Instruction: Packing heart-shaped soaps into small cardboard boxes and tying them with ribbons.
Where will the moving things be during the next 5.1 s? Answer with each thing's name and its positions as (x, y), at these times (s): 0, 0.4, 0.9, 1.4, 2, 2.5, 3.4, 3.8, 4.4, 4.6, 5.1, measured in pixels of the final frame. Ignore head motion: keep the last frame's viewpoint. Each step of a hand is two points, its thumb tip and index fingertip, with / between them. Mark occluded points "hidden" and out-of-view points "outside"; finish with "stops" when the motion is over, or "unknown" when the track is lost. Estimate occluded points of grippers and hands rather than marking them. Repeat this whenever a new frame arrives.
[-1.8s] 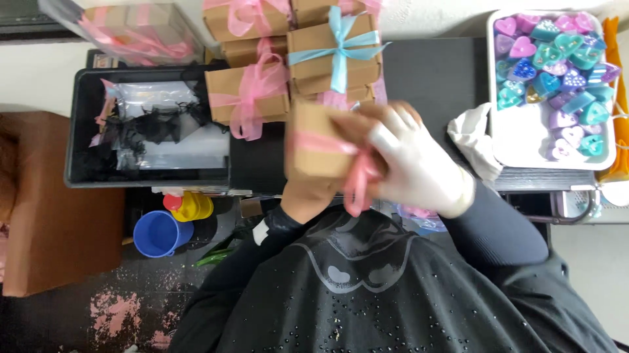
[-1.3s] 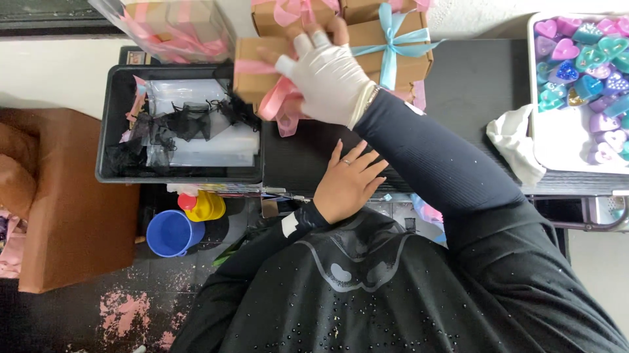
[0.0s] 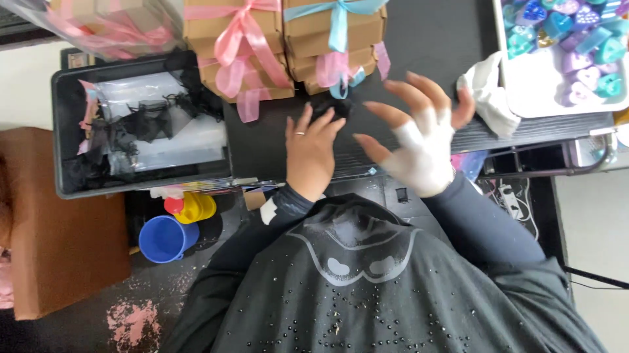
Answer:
open cardboard box with hinged lid: hidden hidden hidden (325, 183) (408, 219) (466, 175) (456, 124) (437, 128) stops
bunch of black shredded paper: hidden hidden hidden hidden hidden hidden hidden hidden (441, 172) (443, 175) (432, 183)
left hand: (327, 138)/(341, 120) (326, 151)/(334, 142) (312, 163)/(305, 155) (313, 185)/(313, 179) (382, 203)/(388, 194) (412, 206)/(415, 201) (421, 162)/(422, 122) (402, 176)/(398, 153) (425, 200)/(431, 198) (426, 181)/(421, 180) (417, 163)/(428, 166)
right hand: (364, 134)/(371, 105) (440, 184)/(448, 174) (445, 224)/(446, 220) (436, 228)/(438, 223) (419, 234)/(422, 206) (523, 154)/(520, 144) (445, 188)/(445, 183) (415, 151)/(405, 145) (442, 170)/(450, 161) (446, 174)/(450, 160) (447, 195)/(451, 175)

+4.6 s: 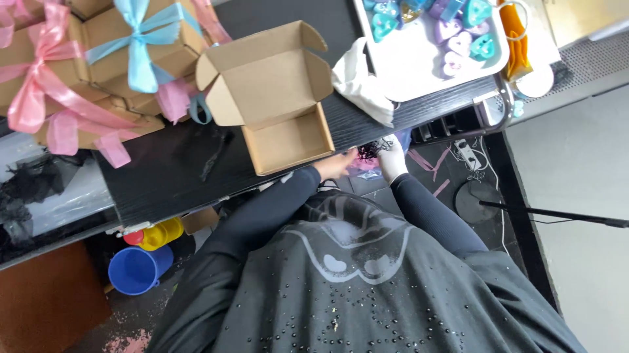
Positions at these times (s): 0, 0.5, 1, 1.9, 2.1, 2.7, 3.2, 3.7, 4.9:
bunch of black shredded paper: (371, 149) (363, 160) (374, 162) (368, 169) (371, 175) (464, 183) (449, 181) (352, 191) (260, 178)
left hand: (358, 158)/(357, 158) (348, 141)/(362, 142) (350, 138)/(362, 134) (363, 146)/(369, 147) (356, 151)/(358, 141) (364, 138)/(364, 127) (365, 142)/(366, 136) (330, 176)/(362, 153) (259, 181)/(252, 178)
right hand: (374, 147)/(374, 132) (375, 169)/(372, 148) (383, 171)/(381, 153) (372, 180)/(371, 164) (379, 195)/(380, 181) (466, 199)/(489, 184) (442, 192)/(462, 181) (344, 205)/(345, 183) (269, 195)/(262, 162)

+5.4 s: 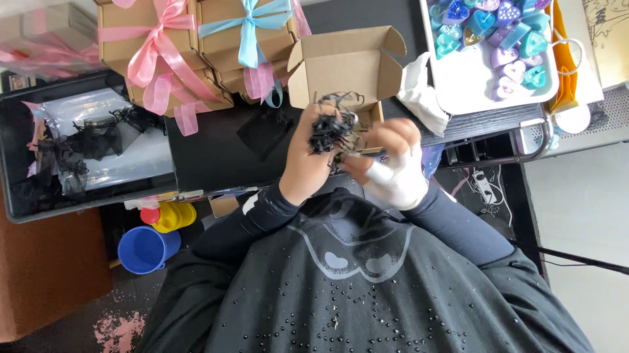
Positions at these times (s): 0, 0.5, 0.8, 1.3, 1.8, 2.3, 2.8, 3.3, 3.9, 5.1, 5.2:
open cardboard box with hinged lid: (346, 86) (346, 86) (346, 86) (346, 86) (346, 86) (346, 86) (346, 86) (346, 86) (339, 92) (340, 99) (340, 99)
bunch of black shredded paper: (334, 130) (328, 116) (338, 115) (357, 113) (320, 145) (336, 141) (352, 138) (343, 138) (349, 133) (345, 127) (344, 129)
left hand: (343, 139)/(337, 117) (299, 102)/(329, 81) (333, 130)/(363, 118) (298, 115)/(349, 88) (302, 113)/(323, 71) (358, 167)/(351, 155) (319, 124)/(357, 101) (347, 147)/(343, 97) (350, 156)/(363, 106) (343, 177)/(343, 144) (347, 178)/(336, 149)
right hand: (345, 165)/(350, 160) (314, 185)/(314, 140) (333, 135)/(323, 104) (331, 202)/(328, 146) (329, 157)/(317, 117) (335, 148)/(322, 127) (316, 192)/(301, 171) (351, 156)/(346, 123) (376, 146)/(379, 132) (351, 167)/(354, 140) (349, 168)/(350, 143)

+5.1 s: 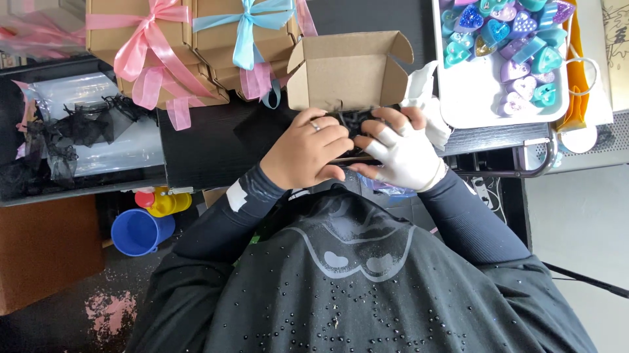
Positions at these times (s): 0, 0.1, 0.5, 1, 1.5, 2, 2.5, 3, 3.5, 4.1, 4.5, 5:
open cardboard box with hinged lid: (348, 96) (348, 96) (348, 96) (348, 96) (348, 96) (348, 96) (358, 98) (366, 96) (360, 98) stops
bunch of black shredded paper: (352, 126) (350, 127) (347, 133) (346, 133) (348, 133) (348, 131) (353, 134) (366, 128) (359, 133) (341, 138) (336, 133) (342, 135)
left hand: (349, 178)/(349, 143) (352, 178)/(342, 148) (331, 182)/(336, 145) (340, 177)/(324, 152) (321, 179)/(325, 149) (342, 180)/(337, 142) (350, 181)/(336, 157) (366, 162)/(360, 135) (360, 174)/(351, 149) (326, 173)/(320, 156) (333, 190)/(336, 140) (334, 176)/(328, 136)
right hand: (356, 167)/(360, 140) (353, 167)/(356, 142) (364, 170)/(369, 141) (354, 170)/(361, 149) (368, 167)/(372, 147) (354, 173)/(356, 143) (367, 176)/(369, 142) (368, 167)/(377, 149) (363, 172)/(358, 138) (341, 171)/(340, 133) (335, 174)/(339, 133) (343, 169)/(352, 128)

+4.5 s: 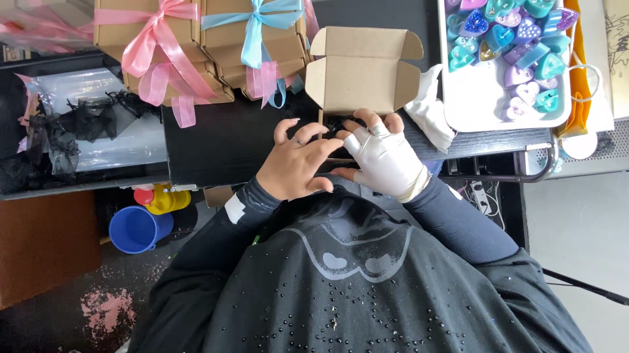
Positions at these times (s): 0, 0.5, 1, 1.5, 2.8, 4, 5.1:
open cardboard box with hinged lid: (361, 98) (359, 99) (359, 99) (357, 99) (356, 104) (353, 108) (396, 47)
bunch of black shredded paper: (339, 133) (345, 136) (347, 135) (345, 136) (347, 137) (356, 148) (390, 83)
left hand: (335, 190)/(339, 140) (337, 176)/(331, 137) (330, 176)/(317, 166) (343, 163)/(333, 161) (346, 170)/(332, 148) (356, 183)/(355, 138) (327, 175)/(321, 163)
right hand: (337, 175)/(341, 134) (345, 169)/(355, 129) (346, 166)/(353, 129) (349, 167)/(351, 133) (346, 180)/(346, 147) (360, 181)/(373, 160) (365, 174)/(371, 158)

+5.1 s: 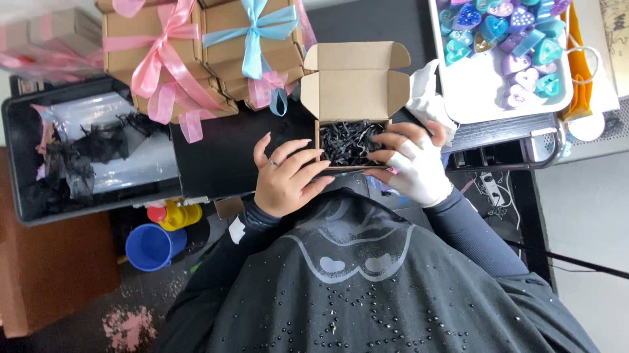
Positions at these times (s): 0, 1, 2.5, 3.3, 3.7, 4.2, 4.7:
blue heart-shaped soap: (493, 27) (493, 27) (398, 136) (396, 127) (396, 127) (383, 127) (367, 150)
teal heart-shaped soap: hidden hidden (518, 18) (482, 72) (466, 95) (407, 130) (404, 129)
left hand: (330, 176)/(323, 164) (367, 143)/(368, 119) (369, 112)/(372, 107) (364, 114)/(368, 106) (388, 143)/(385, 127) (388, 140)/(382, 114) (372, 165)/(368, 134)
right hand: (368, 172)/(373, 156) (488, 33)/(523, 21) (396, 141)/(404, 134) (471, 50)/(478, 44) (475, 96)/(481, 96) (412, 132)/(416, 125) (422, 116)/(435, 85)

